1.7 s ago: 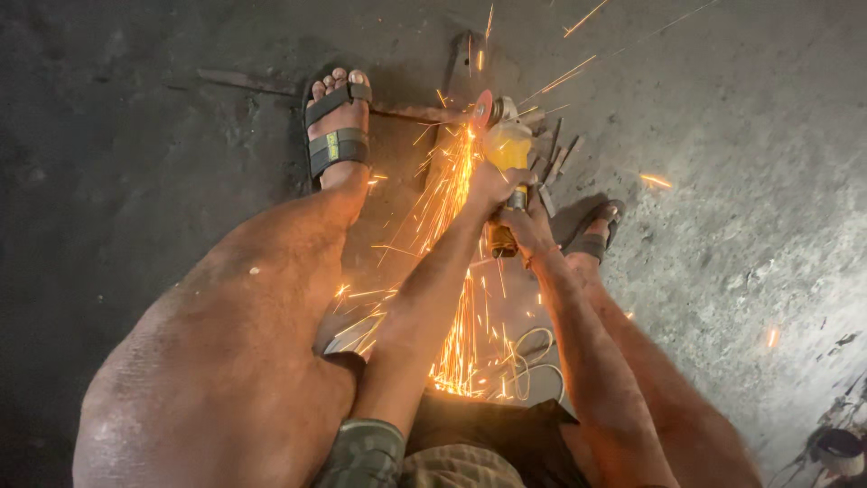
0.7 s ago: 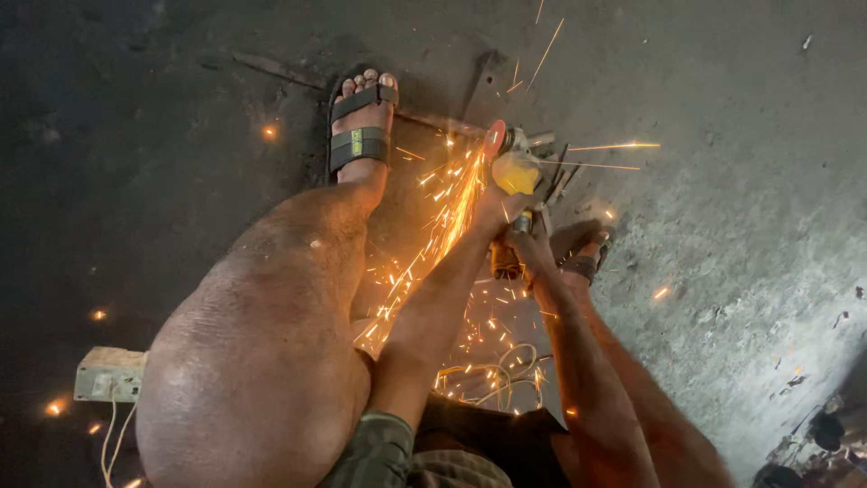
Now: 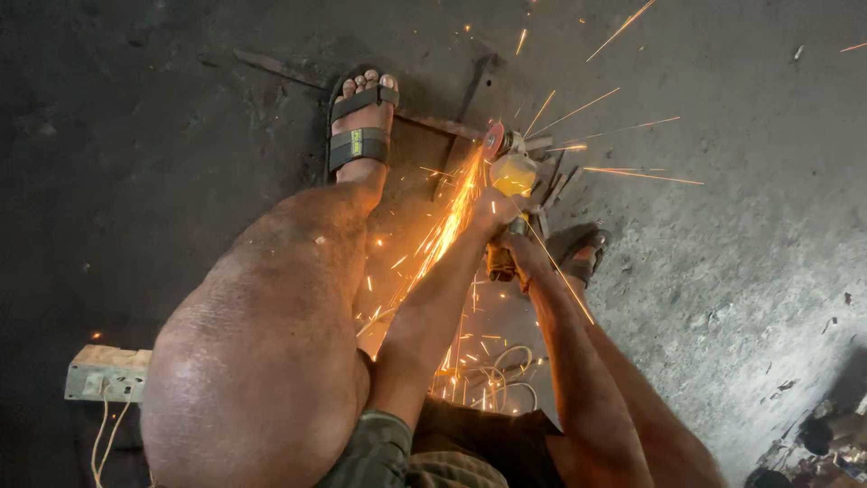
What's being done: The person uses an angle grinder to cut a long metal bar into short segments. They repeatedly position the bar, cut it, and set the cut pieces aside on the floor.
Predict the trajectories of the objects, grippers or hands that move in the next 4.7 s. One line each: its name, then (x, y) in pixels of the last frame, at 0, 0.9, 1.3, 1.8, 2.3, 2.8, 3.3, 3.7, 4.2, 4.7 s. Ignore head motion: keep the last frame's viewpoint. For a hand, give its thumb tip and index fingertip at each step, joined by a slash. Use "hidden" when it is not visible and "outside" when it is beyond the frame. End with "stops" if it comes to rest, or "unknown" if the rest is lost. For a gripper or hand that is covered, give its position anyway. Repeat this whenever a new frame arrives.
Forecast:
yellow angle grinder with red disc: (511, 184) (515, 181) (514, 188) (509, 193) (652, 284) (675, 338) (662, 336) (645, 329) (618, 316) (566, 250)
long flat metal bar: (368, 100) (368, 100) (368, 100) (368, 100) (368, 100) (368, 100) (373, 101) (424, 113) (459, 123) (462, 126)
short cut metal piece: hidden hidden hidden hidden (512, 153) (493, 155) (490, 164) stops
left hand: (540, 192)/(535, 187) (548, 193)/(523, 139) (541, 197)/(526, 164) (538, 210)/(526, 192) (647, 297)/(624, 262) (547, 187)/(542, 144) (420, 143)/(428, 106) (459, 138)/(472, 120) (485, 131)/(487, 124) (525, 201)/(520, 210)
right hand: (501, 237)/(515, 209) (501, 231)/(515, 204) (501, 235)/(513, 208) (497, 238)/(514, 214) (604, 336)/(615, 305) (631, 405)/(611, 356) (618, 400)/(603, 352) (608, 393)/(595, 343) (587, 379)/(576, 331) (534, 292)/(542, 265)

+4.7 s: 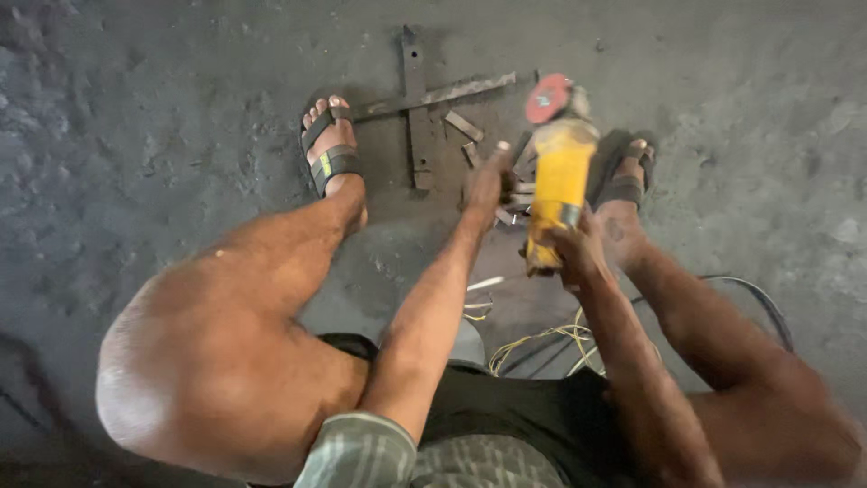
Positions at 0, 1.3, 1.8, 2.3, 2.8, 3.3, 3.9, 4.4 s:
yellow angle grinder with red disc: (561, 176) (514, 134) (515, 118) (519, 126) (518, 130) (519, 130) (518, 130) (523, 137)
left hand: (504, 146)/(511, 157) (542, 140)/(527, 139) (537, 120)/(538, 123) (540, 131)/(533, 127) (544, 138)/(540, 141) (542, 135)/(538, 131) (541, 135)/(537, 141) (552, 141)/(537, 129)
right hand: (541, 235)/(545, 203) (513, 190)/(522, 164) (516, 177)/(521, 160) (521, 183)/(528, 153) (517, 188)/(530, 153) (524, 187)/(533, 156) (525, 190)/(535, 157) (526, 197)/(538, 166)

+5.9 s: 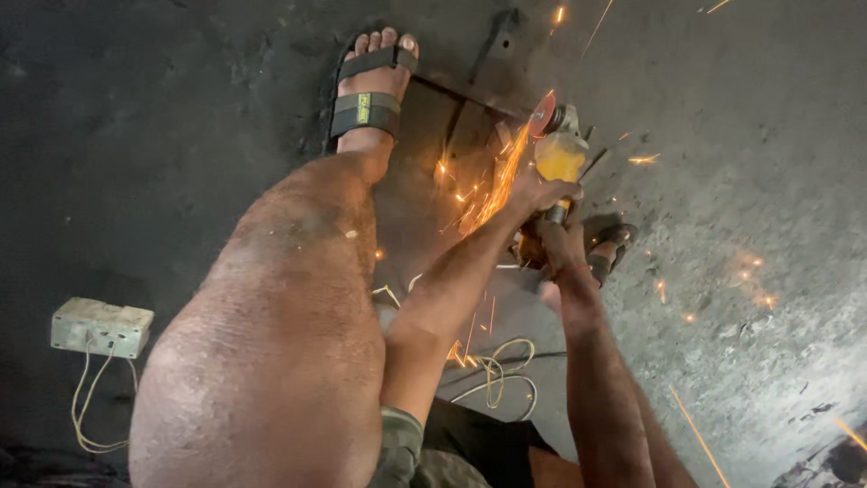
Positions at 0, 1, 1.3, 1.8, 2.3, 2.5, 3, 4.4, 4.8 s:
yellow angle grinder with red disc: (558, 168) (569, 179) (536, 187) (533, 170) (534, 162) (533, 161) (538, 157) (535, 166) (536, 157)
left hand: (584, 189)/(572, 167) (589, 210)/(567, 188) (563, 213)/(550, 184) (556, 195)/(529, 189) (558, 179)/(548, 166) (558, 184)/(540, 176) (565, 177)/(541, 167) (562, 179)/(540, 177) (562, 179)/(551, 172)
right hand: (538, 225)/(551, 197) (537, 237)/(561, 208) (515, 245)/(540, 214) (518, 231)/(532, 201) (515, 217)/(528, 193) (514, 219)/(527, 194) (518, 215)/(528, 193) (513, 223)/(528, 200) (517, 214)/(527, 194)

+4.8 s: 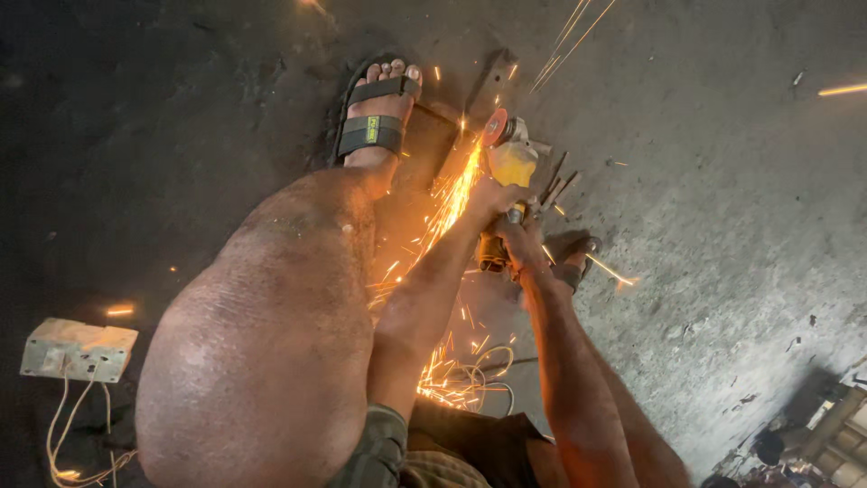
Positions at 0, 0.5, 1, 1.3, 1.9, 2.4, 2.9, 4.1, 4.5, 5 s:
yellow angle grinder with red disc: (509, 174) (503, 188) (505, 180) (509, 178) (618, 235) (607, 341) (591, 340) (585, 338) (540, 243) (505, 196)
long flat metal bar: (452, 117) (452, 117) (452, 117) (452, 117) (452, 117) (452, 117) (436, 106) (484, 128) stops
short cut metal piece: hidden hidden hidden hidden (499, 145) (495, 171) (502, 184) (502, 184) (502, 184) hidden
left hand: (533, 193)/(523, 188) (527, 209)/(513, 198) (528, 206)/(509, 201) (531, 200)/(513, 200) (624, 256)/(611, 234) (504, 209)/(502, 156) (397, 121)/(412, 75) (480, 135)/(488, 111) (525, 228)/(526, 236) (519, 223)/(508, 209)
right hand: (492, 225)/(500, 207) (481, 239)/(505, 209) (485, 228)/(493, 208) (490, 223)/(498, 204) (569, 295)/(578, 266) (582, 415)/(562, 369) (562, 409)/(548, 362) (564, 400)/(544, 358) (508, 287)/(533, 255) (473, 247)/(496, 227)

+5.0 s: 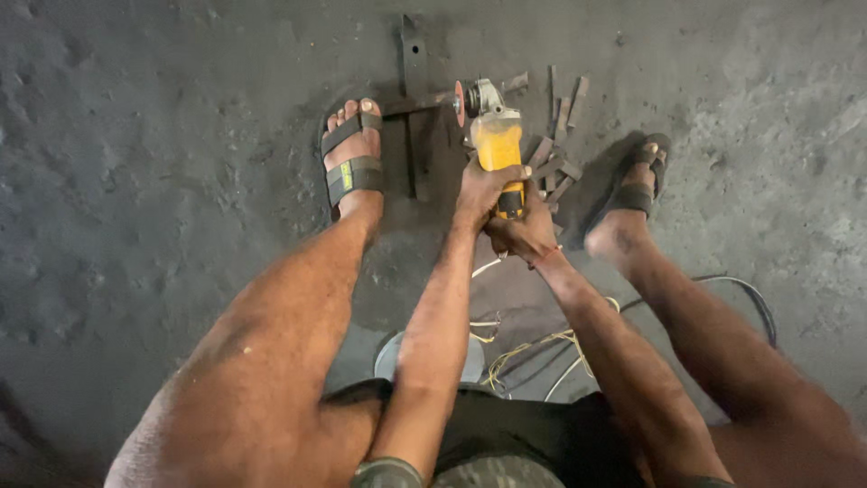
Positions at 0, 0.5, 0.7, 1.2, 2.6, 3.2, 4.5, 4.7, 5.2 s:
yellow angle grinder with red disc: (499, 149) (501, 142) (501, 137) (507, 129) (511, 133) (511, 137) (518, 137) stops
left hand: (524, 170)/(512, 158) (527, 161)/(515, 148) (529, 153)/(520, 141) (533, 146)/(529, 145) (539, 150)/(531, 147) (536, 142)/(529, 135) (538, 135)/(531, 126) (535, 134)/(529, 124) (547, 140)/(538, 130)
right hand: (487, 219)/(508, 184) (488, 206)/(516, 165) (490, 204)/(517, 169) (499, 199)/(515, 154) (510, 201)/(527, 163) (508, 198)/(520, 167) (520, 201)/(528, 169) (518, 198)/(524, 169) (529, 184)/(528, 175)

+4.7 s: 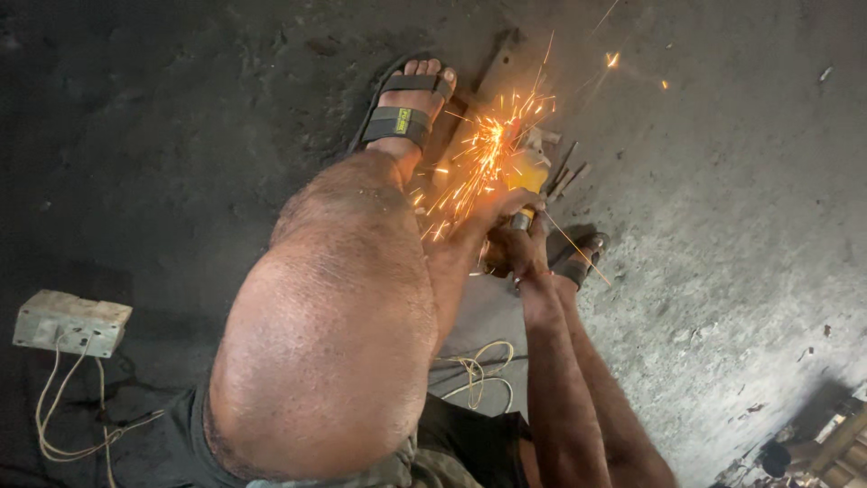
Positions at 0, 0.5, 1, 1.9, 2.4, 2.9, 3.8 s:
yellow angle grinder with red disc: (526, 180) (528, 180) (542, 164) (582, 239) (631, 299) (595, 303) (543, 245)
left hand: (543, 184)/(535, 174) (556, 193)/(545, 182) (559, 192)/(546, 178) (601, 255)/(588, 233) (486, 169)/(493, 143) (506, 147)/(523, 135) (499, 199)/(498, 198)
right hand: (496, 228)/(510, 207) (513, 220)/(512, 213) (532, 200)/(533, 188) (552, 288)/(566, 263) (593, 358)/(579, 316) (569, 355)/(554, 316) (511, 285)/(521, 260)

